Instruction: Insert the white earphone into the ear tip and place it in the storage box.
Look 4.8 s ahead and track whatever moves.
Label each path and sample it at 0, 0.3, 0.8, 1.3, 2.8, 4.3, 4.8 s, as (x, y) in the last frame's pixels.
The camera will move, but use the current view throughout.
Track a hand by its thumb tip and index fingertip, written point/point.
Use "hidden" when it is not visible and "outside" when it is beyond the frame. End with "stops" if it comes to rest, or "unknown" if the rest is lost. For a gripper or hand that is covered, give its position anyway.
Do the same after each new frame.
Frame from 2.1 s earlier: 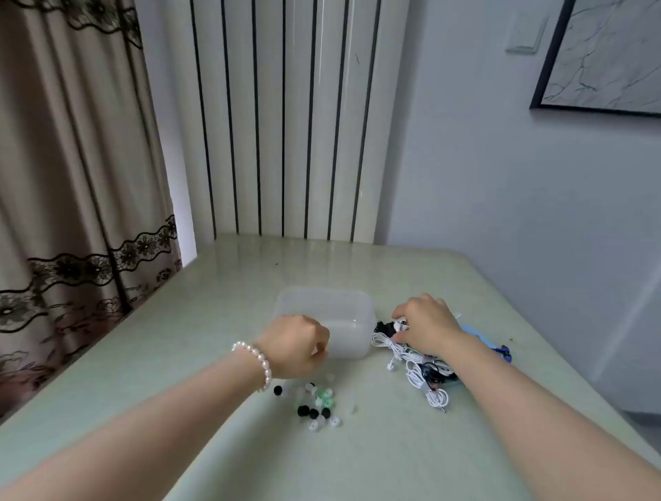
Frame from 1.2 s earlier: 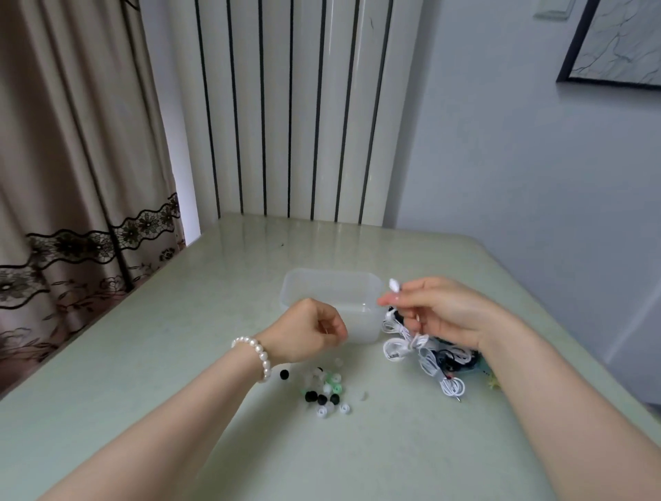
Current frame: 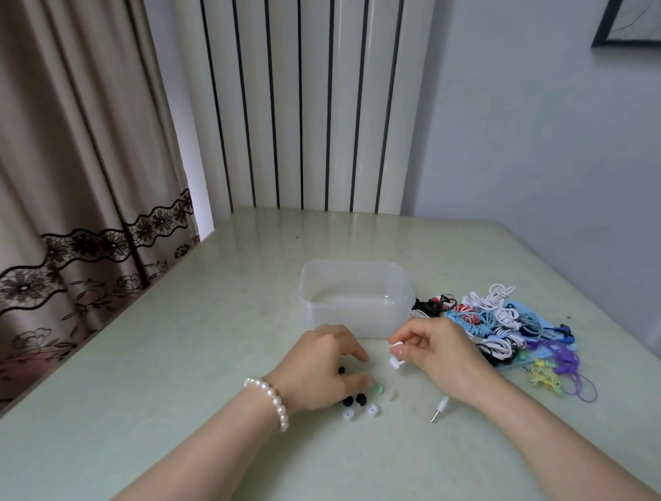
white wired earphones: (415, 378) (425, 386) (426, 386) (422, 389) (380, 321) (427, 363) (430, 345)
white silicone ear tip: hidden hidden (365, 356) (291, 308) hidden (382, 317) (394, 299)
green silicone ear tip: hidden hidden (210, 366) hidden (209, 387) hidden hidden
left hand: (373, 371)/(371, 351) (365, 366)/(370, 357) (363, 351)/(367, 350) (285, 310)/(285, 308) (220, 382)/(224, 367) (377, 317)/(380, 318) (388, 305)/(395, 296)
right hand: (389, 350)/(388, 346) (383, 357)/(385, 358) (388, 352)/(387, 348) (383, 357)/(382, 356) (354, 273)/(347, 276) (402, 311)/(396, 314) (416, 297)/(412, 292)

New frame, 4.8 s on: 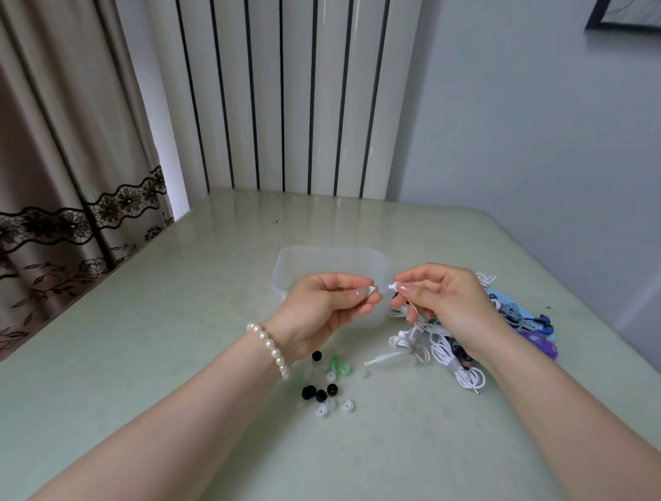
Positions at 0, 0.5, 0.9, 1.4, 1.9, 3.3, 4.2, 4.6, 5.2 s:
white wired earphones: (409, 339) (395, 343) (398, 340) (401, 342) (399, 331) (390, 325) (371, 320) (410, 317) (411, 353)
white silicone ear tip: (373, 290) (367, 290) (372, 292) (384, 287) (385, 283) (387, 330) (392, 341) (395, 347) (414, 364)
left hand: (366, 296)/(373, 287) (360, 291)/(367, 290) (365, 296)/(376, 294) (373, 299)/(390, 292) (370, 292)/(384, 287) (377, 304)/(383, 320) (351, 285)/(365, 303) (326, 305)/(327, 305) (338, 340)/(349, 339)
right hand: (396, 287)/(392, 282) (381, 291)/(376, 279) (377, 292)/(374, 287) (386, 287)/(385, 284) (394, 283)/(390, 277) (395, 309)/(381, 309) (392, 286)/(394, 283) (427, 262)/(422, 263) (370, 335)/(376, 332)

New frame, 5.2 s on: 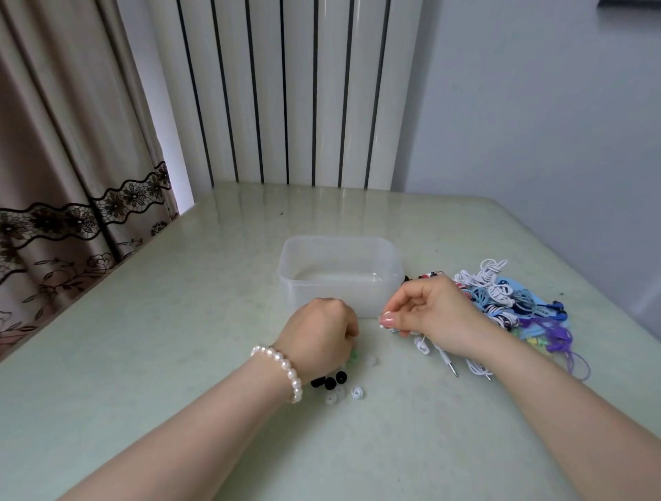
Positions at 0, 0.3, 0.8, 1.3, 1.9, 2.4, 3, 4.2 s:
white wired earphones: (421, 340) (422, 340) (421, 336) (421, 333) (422, 332) (422, 332) (415, 331) (410, 330)
white silicone ear tip: hidden (358, 324) (366, 323) (378, 304) (378, 303) (381, 302) (383, 295) (387, 291)
left hand: (346, 328)/(357, 327) (352, 324)/(359, 321) (366, 324)/(366, 323) (372, 315)/(378, 301) (372, 312)/(375, 303) (372, 308)/(379, 303) (370, 303)/(379, 296) (379, 304)/(386, 295)
right hand: (379, 323)/(385, 319) (376, 315)/(379, 315) (383, 306)/(386, 303) (388, 294)/(385, 292) (386, 300)/(383, 297) (389, 299)/(386, 297) (389, 291)/(388, 288) (392, 289)/(392, 290)

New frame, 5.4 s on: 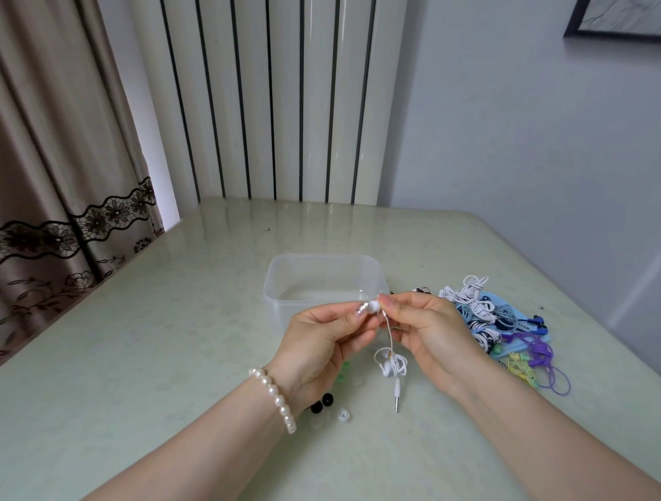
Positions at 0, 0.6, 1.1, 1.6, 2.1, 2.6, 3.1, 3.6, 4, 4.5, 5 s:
white wired earphones: (391, 358) (381, 358) (384, 339) (352, 251) (360, 293) stops
white wired earphones: hidden hidden hidden hidden hidden hidden (423, 273) (396, 284) (411, 309) (398, 329) (404, 332)
white silicone ear tip: (372, 307) (362, 302) (359, 302) hidden hidden hidden hidden hidden hidden hidden hidden
left hand: (369, 313)/(380, 309) (357, 306)/(368, 301) (354, 308)/(363, 304) (338, 329)/(341, 338) (346, 350)/(347, 355) (346, 346)/(349, 355) (355, 335)/(354, 347) (370, 304)/(383, 288) (351, 318)/(369, 311) (377, 331)/(389, 338) (366, 330)/(378, 327)
right hand: (376, 302)/(371, 308) (382, 283)/(368, 295) (383, 338)/(394, 344) (356, 247)/(363, 250) (379, 272)/(389, 273) (410, 311)/(412, 300) (433, 265)/(442, 266) (414, 283)/(405, 262) (438, 308)/(433, 303) (393, 306)/(385, 304) (385, 326)/(402, 326)

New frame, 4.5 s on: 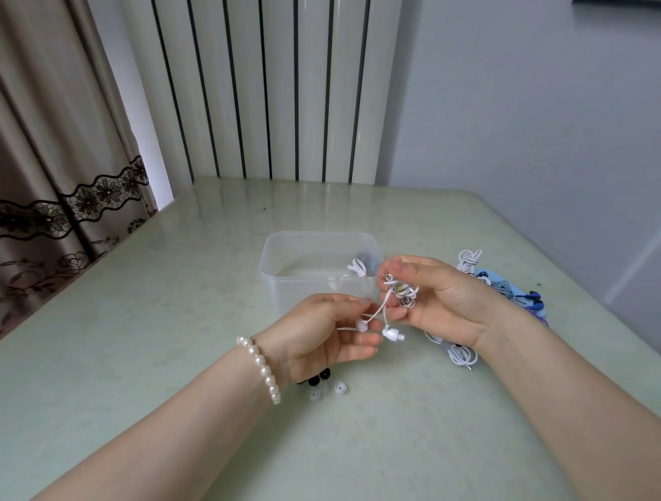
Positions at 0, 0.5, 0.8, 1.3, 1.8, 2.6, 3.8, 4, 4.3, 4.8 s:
white wired earphones: (395, 302) (401, 306) (389, 310) (407, 299) (416, 313) (406, 310) (397, 317) (396, 316) (393, 317) (411, 300)
white silicone ear tip: (341, 387) (341, 387) (341, 387) (341, 387) (350, 351) (364, 295) (368, 290) (367, 291) (371, 289) (381, 267)
left hand: (374, 305)/(386, 312) (363, 304)/(375, 301) (368, 296)/(374, 309) (360, 310)/(366, 317) (344, 393)/(348, 382) (359, 303)/(363, 294) (359, 298)/(368, 292) (361, 299)/(370, 293) (363, 300)/(372, 293) (356, 294)/(362, 280)
right hand: (390, 277)/(382, 277) (382, 300)/(399, 299) (356, 311)/(367, 304) (389, 269)/(387, 269) (394, 294)/(388, 292) (380, 289)/(375, 281) (373, 289)/(371, 286) (372, 287)/(372, 287) (372, 285)/(371, 285) (389, 267)/(383, 267)

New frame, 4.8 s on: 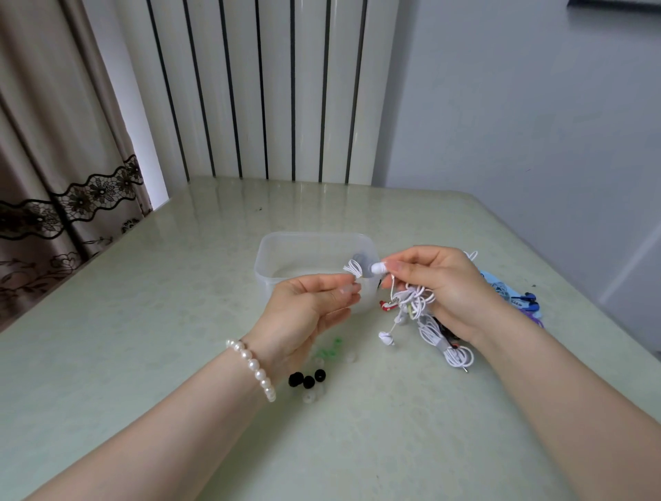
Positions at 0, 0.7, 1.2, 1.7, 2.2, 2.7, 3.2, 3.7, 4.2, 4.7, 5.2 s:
white wired earphones: (407, 302) (403, 316) (397, 347) (387, 339) (393, 342) (393, 342) (391, 336) (382, 334) (386, 339) (382, 342) (385, 337)
white silicone ear tip: (377, 269) (380, 293) (378, 329) (376, 332) (378, 334) (377, 334) (378, 330) (365, 338) (366, 342) (366, 343) hidden
white silicone ear tip: hidden hidden hidden (318, 362) (328, 338) (337, 313) (347, 289) (355, 292) (357, 296) (361, 295) (366, 282)
left hand: (351, 296)/(358, 282) (357, 313)/(352, 300) (359, 323)/(363, 314) (346, 304)/(347, 309) (322, 359)/(324, 357) (323, 344)/(326, 346) (344, 291)/(343, 283) (353, 296)/(361, 295) (353, 297)/(362, 299) (356, 299)/(367, 298) (356, 290)/(374, 286)
right hand: (385, 269)/(379, 268) (383, 292)/(382, 292) (372, 302)/(401, 327) (353, 312)/(354, 308) (361, 309)/(361, 300) (358, 310)/(358, 303) (364, 304)/(359, 288) (368, 290)/(362, 279) (362, 296)/(360, 287) (365, 293)/(364, 290) (368, 283)/(363, 277)

